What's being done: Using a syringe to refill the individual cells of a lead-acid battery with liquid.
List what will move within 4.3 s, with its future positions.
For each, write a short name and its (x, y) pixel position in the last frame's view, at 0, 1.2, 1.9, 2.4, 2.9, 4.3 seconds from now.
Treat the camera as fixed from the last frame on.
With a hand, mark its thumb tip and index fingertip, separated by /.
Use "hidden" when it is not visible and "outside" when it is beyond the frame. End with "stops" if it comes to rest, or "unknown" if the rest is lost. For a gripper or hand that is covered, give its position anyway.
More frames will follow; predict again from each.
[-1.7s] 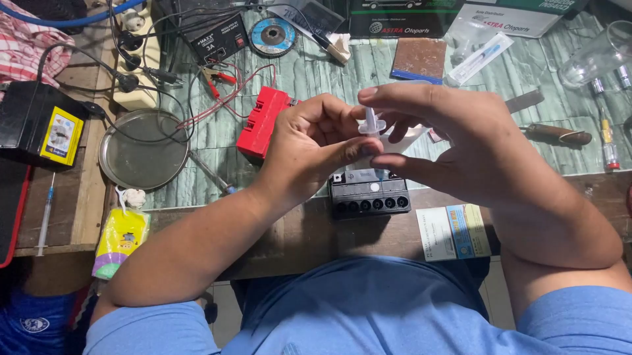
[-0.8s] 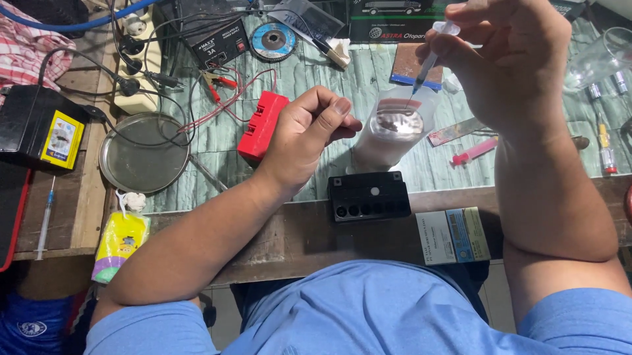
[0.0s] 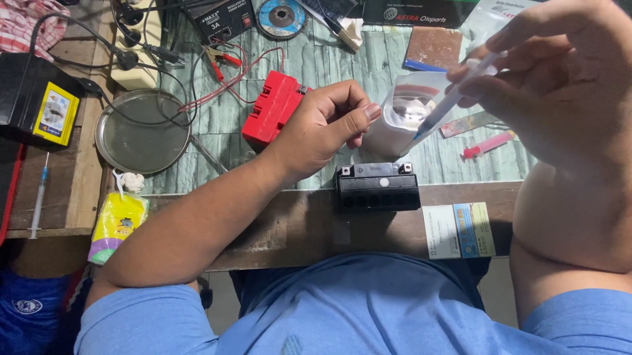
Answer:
clear syringe with blue needle hub: (456, 95) (443, 49) (441, 48) (447, 45) (451, 49) (445, 35)
left hand: (376, 111)/(364, 125) (447, 69)/(457, 26) (453, 61)/(437, 61) (455, 59)/(436, 64) (459, 63)/(433, 72) (466, 43)/(456, 52)
right hand: (460, 78)/(500, 46) (436, 43)/(453, 34) (439, 35)/(463, 19) (447, 28)/(474, 6) (447, 30)/(481, 9) (440, 53)/(461, 7)

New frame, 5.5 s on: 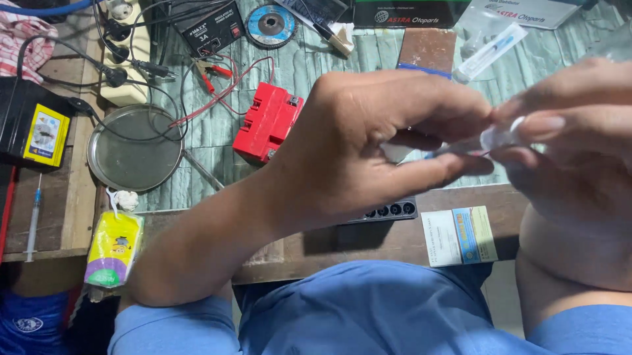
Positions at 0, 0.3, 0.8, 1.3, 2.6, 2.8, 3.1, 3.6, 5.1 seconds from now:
clear syringe with blue needle hub: (474, 146) (428, 186) (393, 191) (378, 208) hidden hidden hidden (389, 200) hidden
left hand: (483, 167)/(487, 127) (402, 188)/(411, 144) (364, 189)/(379, 177) (364, 206)/(378, 184) (380, 215)/(391, 201) (382, 210)/(392, 199) (387, 210)/(395, 196) (387, 211)/(396, 193) (379, 211)/(386, 199)
right hand: (507, 146)/(534, 133) (440, 191)/(457, 162) (393, 205)/(399, 188) (391, 221)/(387, 207) (402, 219)/(366, 202) (396, 213)/(376, 194) (403, 207)/(387, 193) (411, 209)/(384, 188) (382, 220)/(365, 199)

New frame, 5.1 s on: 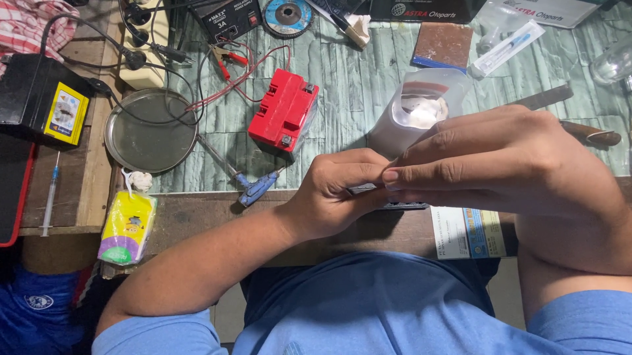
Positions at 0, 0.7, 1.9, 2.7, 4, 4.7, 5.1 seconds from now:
clear syringe with blue needle hub: hidden hidden (392, 170) (379, 186) hidden hidden (399, 185)
right hand: (399, 199)/(383, 178) (423, 204)/(389, 185) (415, 202)/(389, 187) (404, 201)/(387, 189) (417, 200)/(382, 185) (409, 194)/(376, 174) (414, 197)/(393, 175)

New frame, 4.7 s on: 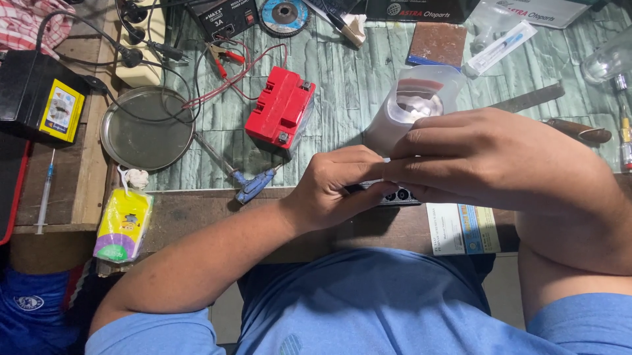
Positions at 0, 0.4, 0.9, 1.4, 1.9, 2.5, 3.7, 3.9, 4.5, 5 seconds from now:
clear syringe with blue needle hub: hidden (394, 180) (394, 176) (386, 183) (460, 150) (493, 46) (441, 151) (433, 157) (397, 185) hidden
left hand: (391, 189)/(400, 171) (391, 188)/(400, 171) (391, 185)/(400, 168) (365, 169)/(377, 167) (337, 153)/(369, 152) (342, 148)/(367, 150) (342, 143)/(365, 147) (343, 143)/(366, 148) (346, 146)/(367, 151) (356, 153)/(373, 156)
right hand: (404, 188)/(372, 168) (409, 190)/(388, 169) (416, 186)/(388, 165) (396, 196)/(388, 173) (462, 152)/(496, 116) (497, 27)/outside (460, 140)/(479, 117) (447, 139)/(461, 121) (400, 187)/(405, 170) (390, 196)/(382, 182)

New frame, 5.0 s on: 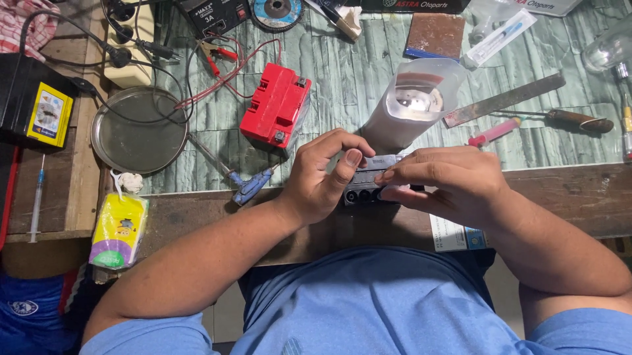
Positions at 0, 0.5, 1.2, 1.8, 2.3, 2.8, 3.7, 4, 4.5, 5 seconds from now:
left hand: (354, 151)/(371, 153) (377, 168)/(383, 168) (401, 203)/(402, 177) (404, 198)/(404, 176) (404, 195)/(405, 173) (401, 195)/(405, 172) (401, 192)/(406, 171) stops
right hand: (390, 194)/(382, 181) (386, 189)/(381, 179) (418, 191)/(387, 174) (406, 192)/(402, 173) (409, 190)/(366, 169) (415, 182)/(375, 168) (422, 179)/(398, 167) (423, 179)/(415, 166) (432, 172)/(415, 164) (422, 173)/(411, 160)

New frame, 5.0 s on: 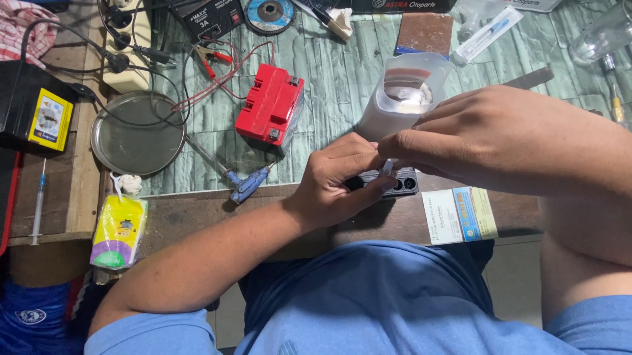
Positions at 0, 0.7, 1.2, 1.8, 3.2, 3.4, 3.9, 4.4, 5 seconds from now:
left hand: (392, 180)/(397, 164) (393, 181)/(397, 164) (394, 185)/(399, 167) (392, 183)/(397, 170) (386, 181)/(395, 177) (386, 180)/(395, 176) (386, 179)/(398, 174) (386, 179)/(395, 177) (388, 178)/(389, 177)
right hand: (412, 164)/(400, 151) (417, 160)/(393, 147) (417, 173)/(390, 156) (412, 173)/(381, 165) (405, 166)/(388, 157) (404, 166)/(387, 156) (407, 164)/(393, 154) (412, 161)/(397, 158) (403, 178)/(387, 165)

